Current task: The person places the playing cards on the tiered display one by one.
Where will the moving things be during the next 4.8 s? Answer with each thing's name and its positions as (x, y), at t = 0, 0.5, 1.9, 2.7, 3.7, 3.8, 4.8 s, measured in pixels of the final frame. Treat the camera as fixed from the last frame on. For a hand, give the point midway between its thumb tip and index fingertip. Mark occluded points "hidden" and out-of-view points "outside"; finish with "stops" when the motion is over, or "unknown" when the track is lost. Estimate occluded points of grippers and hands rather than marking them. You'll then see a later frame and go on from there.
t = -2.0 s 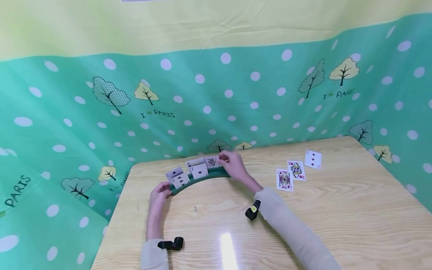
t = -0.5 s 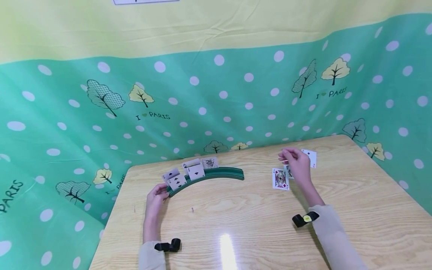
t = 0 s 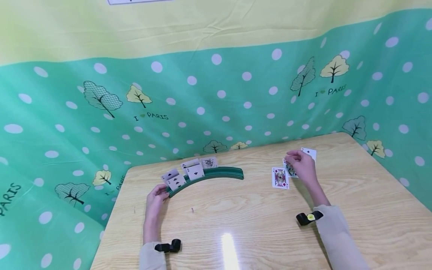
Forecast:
jack of diamonds playing card: (280, 178) (281, 178) (280, 173) (253, 150) (233, 153) (232, 154) (221, 160)
right hand: (287, 156) (280, 167) (280, 161) (261, 144) (236, 150) (234, 151) (223, 155)

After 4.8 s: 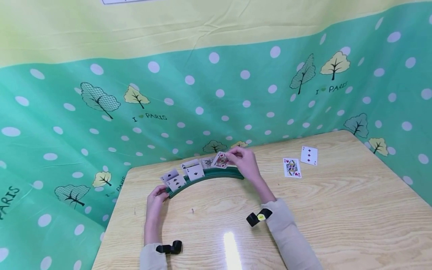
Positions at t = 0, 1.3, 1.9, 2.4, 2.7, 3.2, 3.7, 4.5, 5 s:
jack of diamonds playing card: (221, 160) (216, 170) (215, 171) (215, 171) (213, 172) (214, 170) stops
right hand: (223, 155) (215, 167) (214, 170) (213, 171) (211, 174) (211, 169) (246, 152) (290, 168) (289, 168)

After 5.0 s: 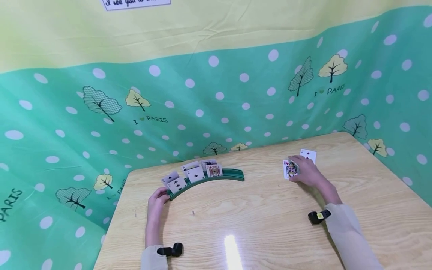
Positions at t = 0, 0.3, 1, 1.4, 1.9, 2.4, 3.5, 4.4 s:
queen of hearts playing card: (292, 169) (293, 169) (293, 167) (289, 161) (288, 156) (286, 148) (259, 146) (245, 153)
right hand: (289, 169) (289, 170) (294, 157) (292, 153) (291, 153) (290, 142) (264, 143) (249, 151)

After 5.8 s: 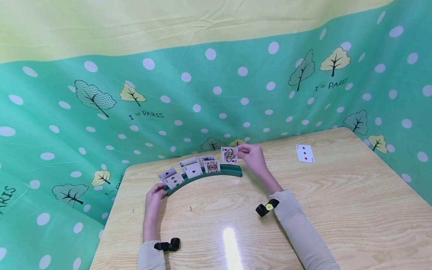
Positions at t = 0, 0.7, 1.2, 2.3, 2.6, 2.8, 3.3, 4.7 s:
right hand: (233, 152) (232, 154) (230, 154) (228, 157) (227, 157) (227, 157) (252, 148) (306, 151)

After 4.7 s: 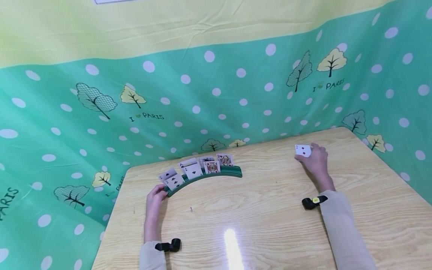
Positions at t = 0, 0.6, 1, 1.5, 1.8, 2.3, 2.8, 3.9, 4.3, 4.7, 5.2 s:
three of diamonds playing card: (303, 151) (299, 151) (300, 147) (301, 147) (297, 147) (291, 143) (281, 142) (255, 142) (243, 146) (235, 154) (233, 162)
right hand: (305, 151) (303, 154) (303, 144) (305, 139) (304, 138) (299, 136) (289, 137) (263, 137) (249, 141) (241, 148) (236, 156)

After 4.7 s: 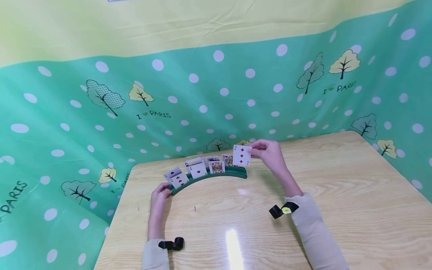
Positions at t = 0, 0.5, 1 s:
three of diamonds playing card: (242, 155) (239, 163) hidden
right hand: (247, 149) (242, 157) unknown

